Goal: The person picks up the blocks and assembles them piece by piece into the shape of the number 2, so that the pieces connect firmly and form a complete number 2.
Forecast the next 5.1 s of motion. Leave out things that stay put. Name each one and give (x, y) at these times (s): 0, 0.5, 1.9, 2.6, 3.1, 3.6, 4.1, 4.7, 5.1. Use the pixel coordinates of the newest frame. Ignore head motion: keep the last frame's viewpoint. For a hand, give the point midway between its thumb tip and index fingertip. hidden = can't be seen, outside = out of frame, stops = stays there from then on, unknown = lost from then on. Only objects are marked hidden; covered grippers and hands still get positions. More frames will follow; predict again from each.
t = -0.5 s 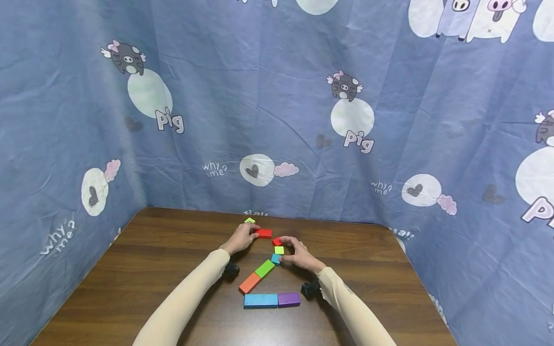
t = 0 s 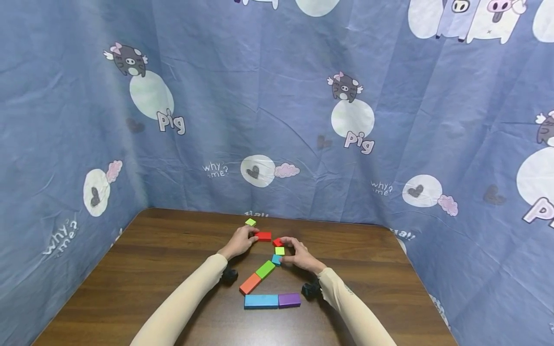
left hand: (252, 234) (252, 235) (253, 236) (253, 235) (250, 234) (242, 230) (238, 224) (241, 222) (243, 221)

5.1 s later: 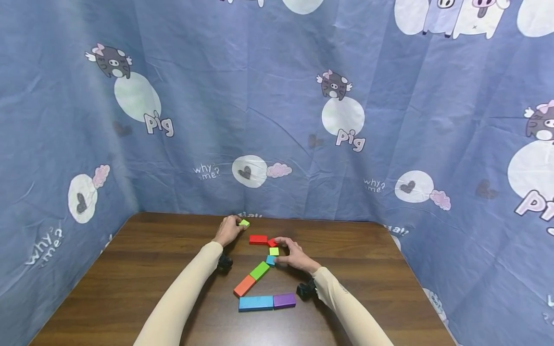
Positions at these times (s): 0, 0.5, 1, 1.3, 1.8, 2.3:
lime green cube: (244, 224) (243, 224) (239, 228) (239, 231) (241, 236) (245, 239)
left hand: (236, 223) (234, 223) (231, 227) (230, 229) (232, 234) (236, 236)

